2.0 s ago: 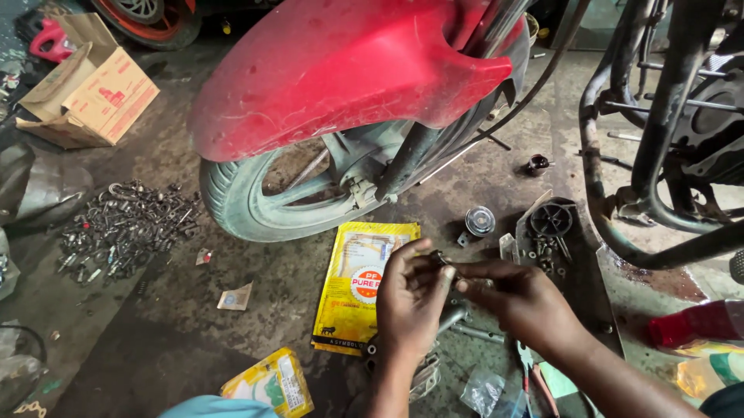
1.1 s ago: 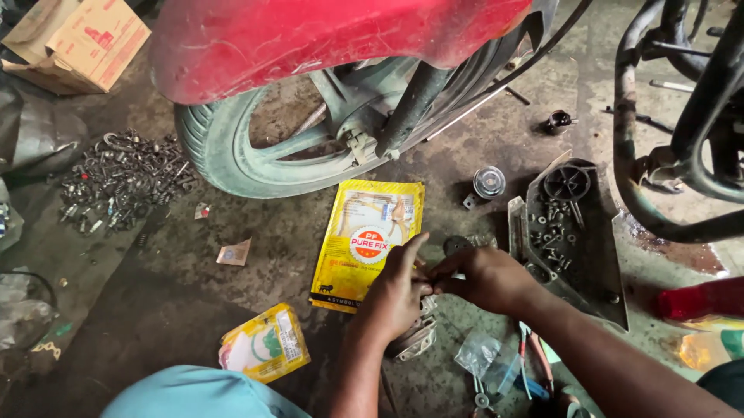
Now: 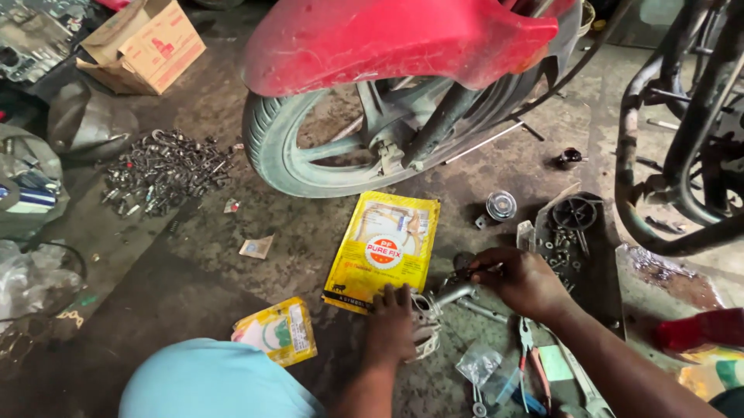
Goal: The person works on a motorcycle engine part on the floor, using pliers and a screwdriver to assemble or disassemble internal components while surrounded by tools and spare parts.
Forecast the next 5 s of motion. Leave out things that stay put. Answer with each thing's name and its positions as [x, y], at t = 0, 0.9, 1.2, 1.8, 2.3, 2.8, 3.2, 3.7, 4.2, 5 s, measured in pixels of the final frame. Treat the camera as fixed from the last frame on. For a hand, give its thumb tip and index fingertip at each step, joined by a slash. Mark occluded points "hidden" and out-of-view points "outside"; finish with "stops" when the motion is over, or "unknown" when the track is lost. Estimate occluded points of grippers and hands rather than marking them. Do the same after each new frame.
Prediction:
finned metal cylinder head with intake pipe: [421, 326] [409, 313] [415, 318] [418, 317] [420, 320] [416, 319] [418, 321] [417, 329] [425, 328] hidden
small dark metal rocker arm: [464, 274] [418, 298] [421, 304] [425, 312] hidden hidden hidden hidden hidden hidden
left hand: [408, 341]/[405, 284] [394, 322]/[399, 277] [399, 343]/[402, 287] [399, 347]/[405, 291] [400, 349]/[408, 294] [400, 349]/[407, 293] [397, 349]/[405, 295] [401, 315]/[400, 304] [410, 340]/[405, 300] [603, 364]/[654, 319]
right hand: [475, 280]/[473, 269] [424, 300]/[424, 296] [423, 306]/[423, 299] [434, 313]/[430, 307] [428, 316]/[424, 311] [424, 317]/[419, 311] [426, 317]/[421, 313] [430, 323]/[427, 319] [453, 306]/[449, 294] [626, 340]/[627, 321]

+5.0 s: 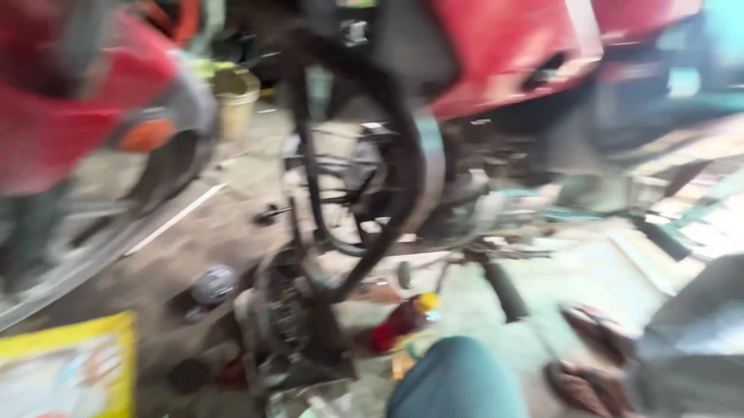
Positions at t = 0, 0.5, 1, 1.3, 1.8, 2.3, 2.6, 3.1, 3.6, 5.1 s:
left hand: [342, 411]/[363, 343] [434, 368]/[442, 312] outside outside outside outside outside outside stops
right hand: [357, 367]/[355, 346] [435, 346]/[433, 326] [300, 416]/[291, 398] outside outside outside outside outside outside outside

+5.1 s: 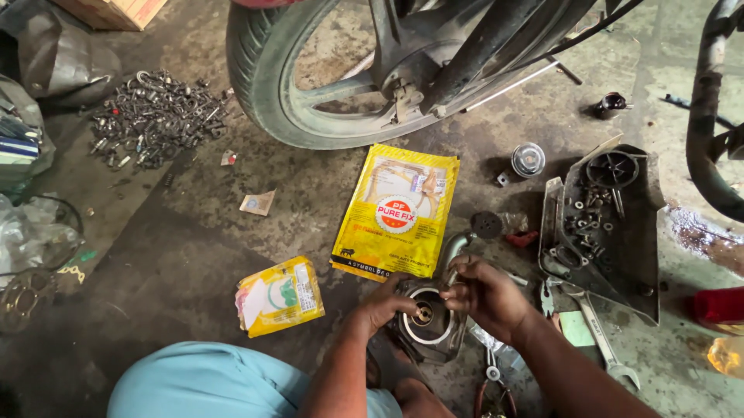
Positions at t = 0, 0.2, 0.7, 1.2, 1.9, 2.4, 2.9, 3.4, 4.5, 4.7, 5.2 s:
left hand: [415, 311]/[416, 278] [415, 311]/[417, 280] [416, 300]/[414, 278] [401, 272]/[415, 276] [400, 275]/[411, 280] [401, 276]/[406, 276] [399, 275]/[410, 276] [400, 275]/[407, 278] [409, 278]/[410, 280] [409, 277]/[405, 284] [402, 287]/[396, 287]
right hand: [466, 267]/[454, 266] [450, 282]/[437, 279] [439, 295]/[440, 285] [430, 295]/[429, 287] [420, 302]/[423, 297] [420, 319]/[422, 312] [418, 304]/[417, 296] [418, 302]/[423, 297] [425, 307]/[432, 302] stops

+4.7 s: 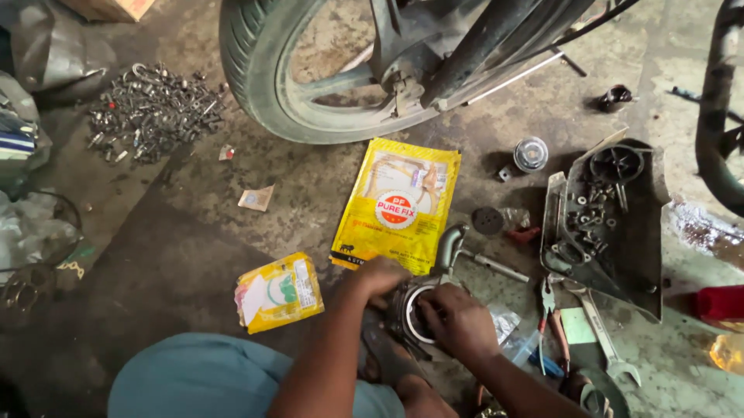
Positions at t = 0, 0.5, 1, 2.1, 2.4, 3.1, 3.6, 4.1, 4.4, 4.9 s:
finned metal cylinder head with intake pipe: [420, 315] [422, 317] [421, 316] [422, 317] [417, 311] [406, 314] [419, 292] [428, 273] [436, 277] [430, 270]
left hand: [409, 276]/[405, 282] [402, 285]/[396, 286] [404, 282]/[397, 287] [405, 285]/[395, 292] [400, 280]/[392, 287] [395, 277]/[387, 278] [419, 320]/[401, 267] [418, 284]/[423, 247] [426, 281]/[437, 252] [413, 262]/[427, 238]
right hand: [424, 308]/[431, 304] [422, 309]/[428, 304] [419, 308]/[426, 301] [424, 313]/[427, 307] [415, 322]/[413, 304] [407, 334]/[403, 312] [421, 297]/[419, 279] [428, 282]/[435, 273] [433, 280]/[438, 274] [491, 282]/[497, 265]

